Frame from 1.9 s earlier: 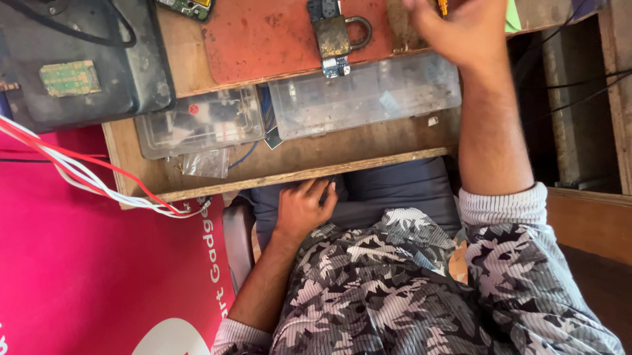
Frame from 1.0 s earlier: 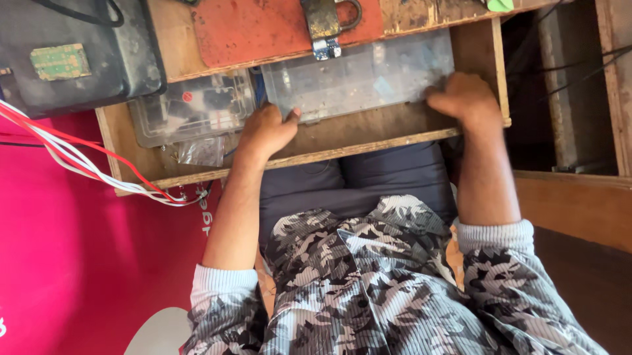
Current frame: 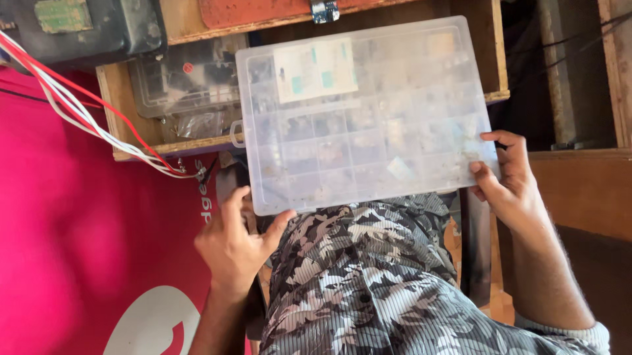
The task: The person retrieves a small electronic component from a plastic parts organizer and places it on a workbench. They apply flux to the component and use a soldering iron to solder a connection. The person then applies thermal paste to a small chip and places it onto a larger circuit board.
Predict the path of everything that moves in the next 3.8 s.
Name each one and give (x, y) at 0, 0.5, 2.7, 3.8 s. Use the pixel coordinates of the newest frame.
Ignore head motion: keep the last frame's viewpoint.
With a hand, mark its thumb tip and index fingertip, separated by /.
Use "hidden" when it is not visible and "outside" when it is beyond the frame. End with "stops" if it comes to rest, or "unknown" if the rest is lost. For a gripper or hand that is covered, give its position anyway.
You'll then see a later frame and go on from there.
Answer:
clear plastic parts organizer: (363, 116) (362, 118) (356, 133) (368, 152)
left hand: (290, 210)/(249, 185) (306, 212)/(313, 197) unknown
right hand: (475, 163)/(487, 136) (422, 204)/(447, 170) (488, 150)/(460, 137) (368, 222)/(367, 216)

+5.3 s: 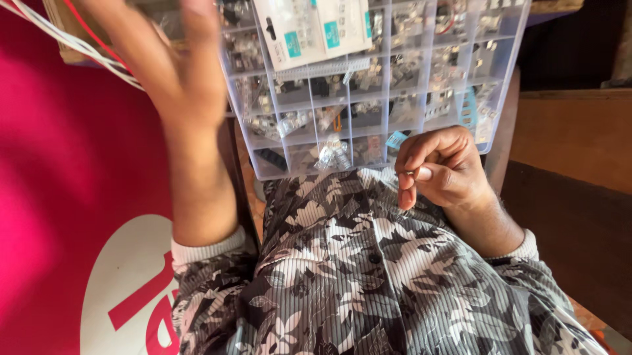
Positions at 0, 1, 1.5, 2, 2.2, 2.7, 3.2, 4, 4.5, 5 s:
clear plastic parts organizer: (370, 74) (370, 74) (370, 74) (336, 66) (340, 66) (350, 9) (356, 5) outside outside outside
left hand: (205, 28)/outside outside (172, 70)/(180, 43) (247, 141)/(218, 90) (258, 155)/(224, 97) (220, 64)/(205, 37) (272, 80)/(231, 38) outside outside outside
right hand: (425, 171)/(417, 167) outside unknown

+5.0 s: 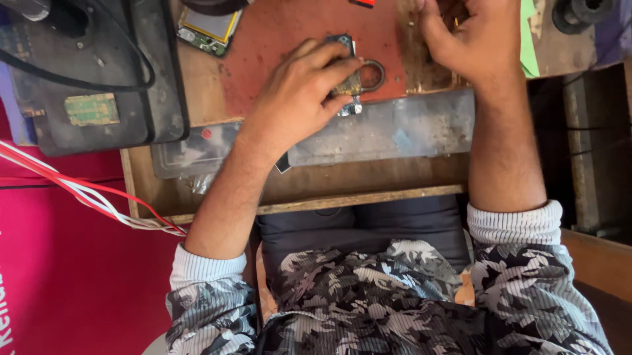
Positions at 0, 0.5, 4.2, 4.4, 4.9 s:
brass padlock: (351, 79) (294, 15) (296, 5) stops
small blue phone circuit board: (345, 76) (345, 76) (300, 56) (294, 56) (294, 56)
flux syringe with green plunger: hidden hidden hidden (540, 1) (473, 37)
left hand: (347, 102)/(357, 63) (303, 27)/outside (368, 71)/(368, 61) (356, 77)/(368, 62) (358, 80)/(369, 68)
right hand: (431, 7)/(427, 10) (413, 49)/(401, 37) unknown

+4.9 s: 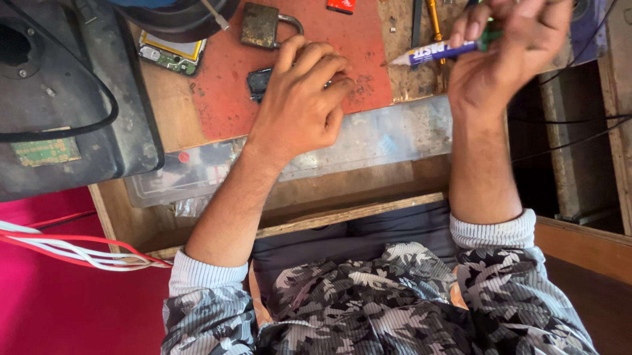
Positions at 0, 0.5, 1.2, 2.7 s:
flux syringe with green plunger: (449, 49) (457, 58) (443, 67) (439, 69)
right hand: (528, 8)/outside (555, 39)/(446, 70) (530, 39)/(440, 73) (525, 38)/(436, 74)

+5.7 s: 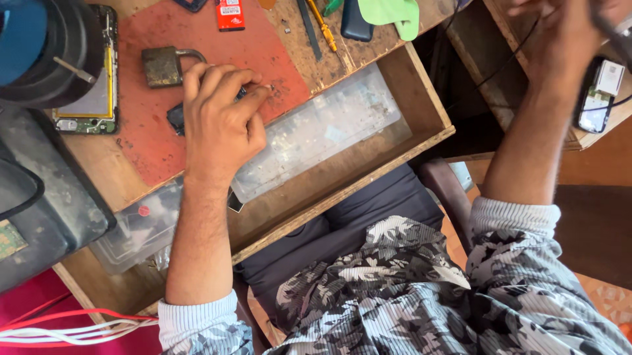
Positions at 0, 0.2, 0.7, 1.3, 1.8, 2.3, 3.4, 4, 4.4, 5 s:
black soldering iron: (610, 32) (555, 37) (554, 38) (540, 38) (380, 78) (365, 87) stops
right hand: outside outside/(515, 3) outside/(504, 1) (512, 1)/(511, 2) (314, 77)/(316, 72) (307, 90)/(305, 82) stops

